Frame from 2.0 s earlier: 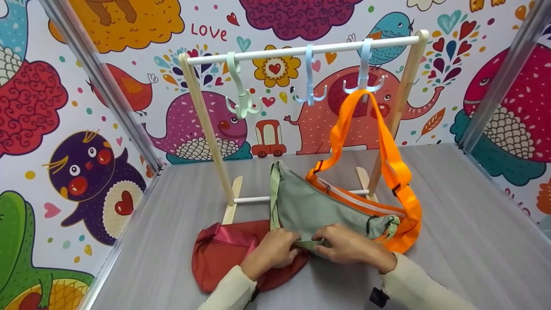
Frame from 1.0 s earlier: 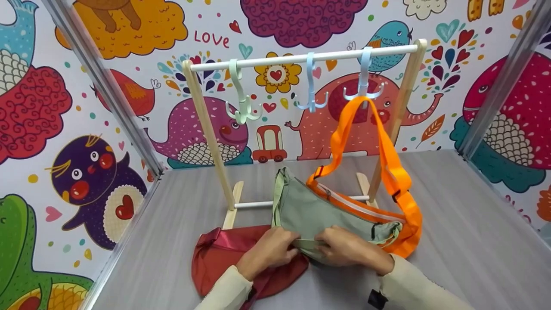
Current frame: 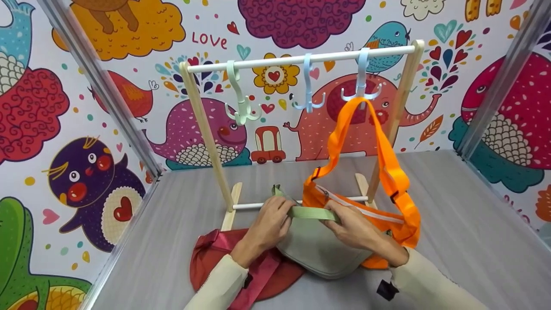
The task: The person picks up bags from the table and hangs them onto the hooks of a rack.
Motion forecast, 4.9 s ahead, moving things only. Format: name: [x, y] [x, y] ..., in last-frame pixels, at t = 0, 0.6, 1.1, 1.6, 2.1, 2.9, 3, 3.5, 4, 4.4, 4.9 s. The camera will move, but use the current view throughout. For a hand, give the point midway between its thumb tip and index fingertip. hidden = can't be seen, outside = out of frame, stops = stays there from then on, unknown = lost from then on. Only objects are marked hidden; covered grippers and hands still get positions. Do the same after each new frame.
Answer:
sage green shoulder bag: [319, 245] [318, 245] [315, 246] [313, 247] [311, 247] [312, 248] [312, 249] [311, 248] [309, 248] [309, 248] [310, 234]
left hand: [292, 214] [290, 193] [282, 186] [278, 183] [277, 185] [276, 183] [275, 182] [273, 179] [272, 179] [274, 177] [275, 165]
right hand: [321, 224] [327, 211] [328, 199] [336, 193] [341, 190] [341, 183] [342, 183] [344, 174] [350, 175] [352, 163] [352, 153]

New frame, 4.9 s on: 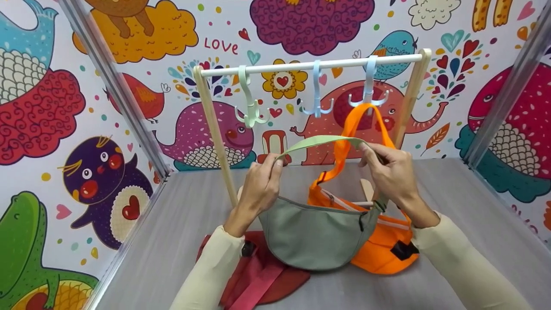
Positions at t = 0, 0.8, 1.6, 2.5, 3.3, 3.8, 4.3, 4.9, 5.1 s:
sage green shoulder bag: [315, 236] [316, 227] [318, 222] [319, 222] [317, 224] [316, 226] [319, 231] stops
left hand: [283, 168] [286, 150] [292, 142] [295, 144] [295, 150] [300, 160] [303, 164] stops
right hand: [359, 157] [355, 143] [350, 132] [350, 137] [344, 142] [335, 152] [332, 158] [331, 165] [330, 165]

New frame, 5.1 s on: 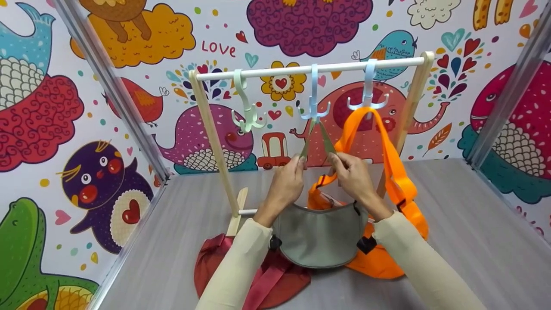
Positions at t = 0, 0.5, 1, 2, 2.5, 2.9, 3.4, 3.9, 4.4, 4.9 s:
left hand: [305, 169] [303, 167] [298, 165] [288, 158] [283, 161] [281, 166] [277, 176] [272, 190] [272, 215] [276, 244]
right hand: [329, 168] [329, 167] [330, 164] [339, 153] [344, 153] [346, 154] [346, 157] [336, 168] [320, 189] [304, 221]

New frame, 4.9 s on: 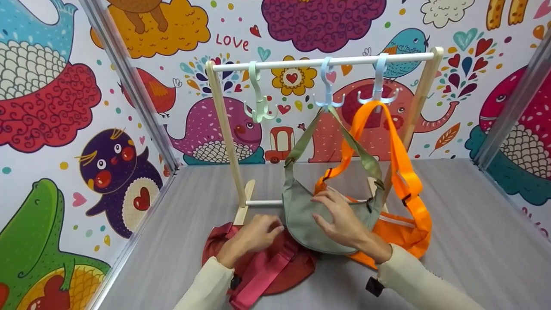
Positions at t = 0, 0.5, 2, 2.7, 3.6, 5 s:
dark red shoulder bag: [258, 259] [258, 259] [258, 259] [258, 259] [252, 253] [230, 231]
left hand: [282, 233] [281, 256] [273, 273] [273, 265] [275, 278] [244, 237]
right hand: [310, 211] [297, 243] [292, 269] [292, 272] [297, 265] [304, 242]

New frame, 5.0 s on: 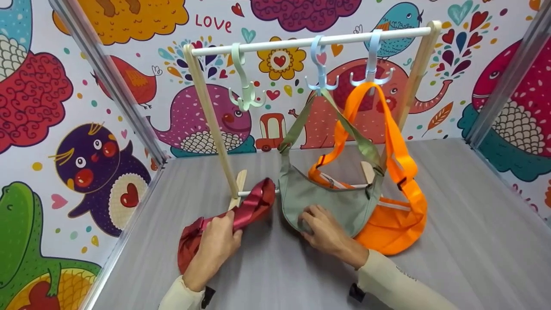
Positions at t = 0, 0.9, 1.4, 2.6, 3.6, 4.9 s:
dark red shoulder bag: [222, 226] [250, 231] [256, 238] [257, 240] [261, 245] [266, 247]
left hand: [237, 230] [264, 240] [277, 256] [281, 265] [265, 254] [257, 239]
right hand: [300, 232] [300, 214] [285, 245] [283, 252] [294, 232] [305, 217]

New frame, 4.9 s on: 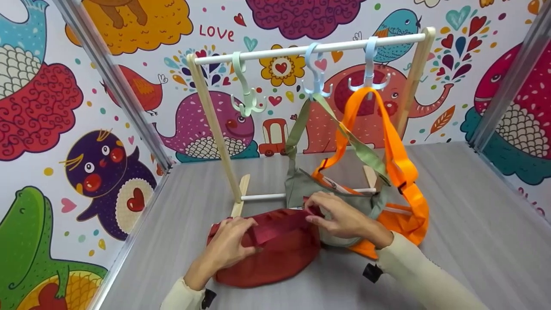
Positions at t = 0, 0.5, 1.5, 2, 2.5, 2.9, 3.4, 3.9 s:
left hand: [259, 242] [250, 228] [238, 204] [228, 192] [226, 190] [226, 190] [224, 182] [221, 174]
right hand: [306, 220] [310, 213] [315, 195] [311, 191] [310, 180] [310, 171] [306, 166] [305, 159]

